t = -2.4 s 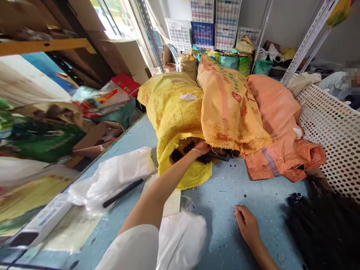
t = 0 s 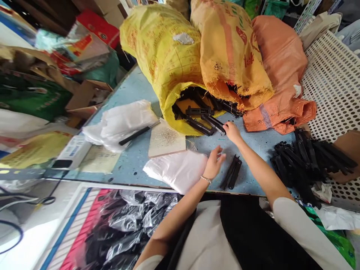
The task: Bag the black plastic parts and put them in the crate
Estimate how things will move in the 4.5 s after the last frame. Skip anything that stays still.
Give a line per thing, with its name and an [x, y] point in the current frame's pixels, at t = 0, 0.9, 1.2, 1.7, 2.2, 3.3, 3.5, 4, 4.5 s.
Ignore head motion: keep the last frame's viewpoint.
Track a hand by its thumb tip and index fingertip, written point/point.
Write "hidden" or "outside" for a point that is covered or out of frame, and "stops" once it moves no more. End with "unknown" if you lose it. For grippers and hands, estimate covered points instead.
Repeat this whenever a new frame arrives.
black plastic part: [214, 123] [212, 153] [223, 166] hidden hidden hidden hidden [232, 173] [232, 173]
black plastic part: [199, 126] [199, 126] [199, 127] [205, 151] [208, 157] [207, 156] [209, 159] [224, 171] [224, 171]
black plastic part: hidden hidden hidden [198, 126] [198, 126] [198, 126] [198, 126] [196, 132] [217, 156]
left hand: [226, 154]/[221, 146] [212, 151]/[214, 148] [221, 163]/[218, 154] [204, 147]/[199, 137] [210, 149]/[203, 137] [210, 148]/[207, 141] [212, 154]/[206, 144] [208, 149]/[201, 141] [221, 159]/[212, 144]
right hand: [223, 127]/[222, 128] [217, 170]/[223, 176] [210, 132]/[211, 133] [214, 168]/[220, 171] [218, 171]/[222, 174] [218, 172]/[224, 175] [217, 164]/[225, 174] [210, 141]/[211, 140] [223, 147]/[226, 150]

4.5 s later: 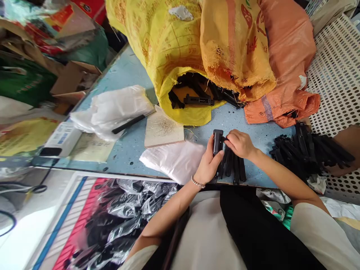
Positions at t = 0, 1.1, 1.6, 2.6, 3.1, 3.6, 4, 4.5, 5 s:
black plastic part: [218, 146] [224, 159] stops
black plastic part: [199, 100] [197, 108] [213, 145] [197, 142] [202, 145] [204, 149] [216, 161] [220, 161] [220, 161]
black plastic part: hidden hidden hidden hidden hidden hidden [226, 96] [216, 137] [212, 149]
left hand: [220, 150]/[212, 135] [202, 134]/[196, 127] [218, 142]/[217, 147] [201, 137]/[196, 134] [205, 141]/[199, 134] [206, 143]/[200, 138] [213, 157]/[209, 146] [224, 140]/[223, 136] [219, 143]/[217, 144]
right hand: [223, 138]/[226, 142] [203, 118]/[206, 115] [219, 132]/[220, 136] [204, 166]/[213, 163] [208, 169]/[217, 171] [208, 170]/[216, 168] [234, 100]/[234, 97] [230, 139]/[229, 145] [222, 151]/[226, 153]

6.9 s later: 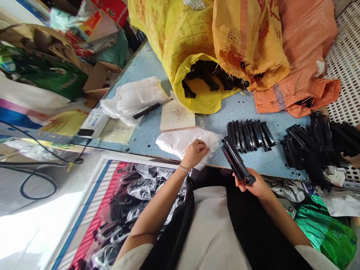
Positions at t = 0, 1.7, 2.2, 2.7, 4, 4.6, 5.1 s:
black plastic part: [233, 135] [233, 135] [233, 135] [223, 143] [208, 155] [159, 171] [119, 184]
black plastic part: [237, 160] [224, 156] [174, 183] [110, 202] hidden hidden hidden
small clear plastic bag: [204, 146] [216, 149] [168, 174] [108, 202] hidden hidden hidden
small clear plastic bag: hidden hidden hidden hidden [210, 150] [167, 166] [125, 181]
left hand: [208, 148]/[207, 153] [203, 164]/[211, 152] [170, 199]/[178, 187] [134, 191]/[134, 194] [204, 167]/[214, 154] unknown
right hand: [243, 169]/[236, 176] [225, 161]/[223, 170] [214, 165]/[207, 162] [234, 129]/[227, 129] [221, 166]/[218, 169] [238, 148]/[237, 142] [246, 144]/[251, 143]

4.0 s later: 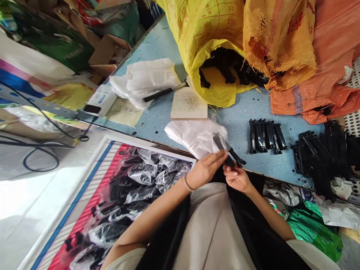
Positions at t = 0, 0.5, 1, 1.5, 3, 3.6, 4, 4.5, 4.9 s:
black plastic part: [263, 136] [263, 136] [263, 136] [263, 136] [263, 136] [251, 156] [229, 160] [231, 150] [226, 151]
black plastic part: [254, 136] [254, 136] [255, 136] [256, 152] [116, 186] hidden hidden hidden hidden
black plastic part: [228, 152] [177, 160] [128, 168] hidden hidden hidden hidden hidden hidden
small clear plastic bag: [222, 146] [175, 156] [131, 165] hidden hidden hidden hidden hidden hidden
small clear plastic bag: hidden hidden hidden [212, 143] [119, 182] hidden hidden hidden hidden
small clear plastic bag: hidden hidden hidden hidden hidden [213, 144] [212, 144] [229, 142] [224, 143]
right hand: [230, 163]/[226, 166] [250, 148]/[248, 142] [257, 145]/[261, 144] [256, 163]/[252, 160] [267, 144]/[272, 140] [251, 166]/[252, 168] [234, 165]/[229, 169] [228, 159]/[230, 163] [224, 157]/[223, 156]

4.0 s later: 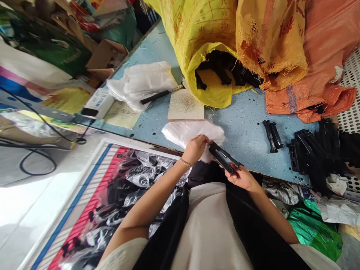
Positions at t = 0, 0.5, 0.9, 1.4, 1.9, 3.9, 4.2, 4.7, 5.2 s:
black plastic part: [224, 157] [225, 148] [221, 149] [160, 173] [113, 191] hidden hidden hidden hidden
small clear plastic bag: [209, 144] [225, 141] [220, 142] [167, 166] [114, 190] hidden hidden hidden hidden
left hand: [205, 142]/[209, 141] [227, 176]/[235, 159] [223, 172]/[221, 149] unknown
right hand: [231, 164]/[226, 168] [225, 158]/[227, 162] [221, 156]/[220, 156] [261, 144]/[258, 139] [276, 142]/[280, 139] [236, 155]/[234, 153] [242, 144]/[240, 144] [243, 143]/[238, 143] [263, 117]/[257, 115]

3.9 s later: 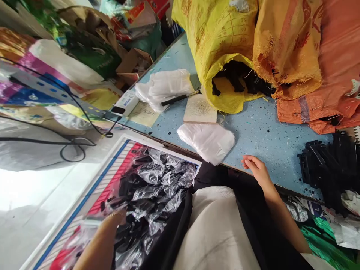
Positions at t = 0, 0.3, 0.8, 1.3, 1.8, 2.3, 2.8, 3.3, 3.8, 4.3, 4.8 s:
black plastic parts bunch: hidden hidden hidden [266, 116] [266, 135] [261, 145] [260, 144] [256, 131] [254, 147] [266, 137] [266, 137]
black plastic part: hidden hidden hidden hidden hidden hidden hidden hidden [258, 86] [252, 109] [257, 122]
right hand: [245, 160]/[243, 159] [251, 150]/[249, 150] [252, 149]/[247, 149] [274, 125]/[268, 123] [277, 128]/[271, 138] [269, 138]/[275, 145] [269, 137]/[273, 144] [252, 149]/[252, 163] [253, 90]/[256, 92] [260, 122]/[252, 134] [268, 116]/[261, 128]

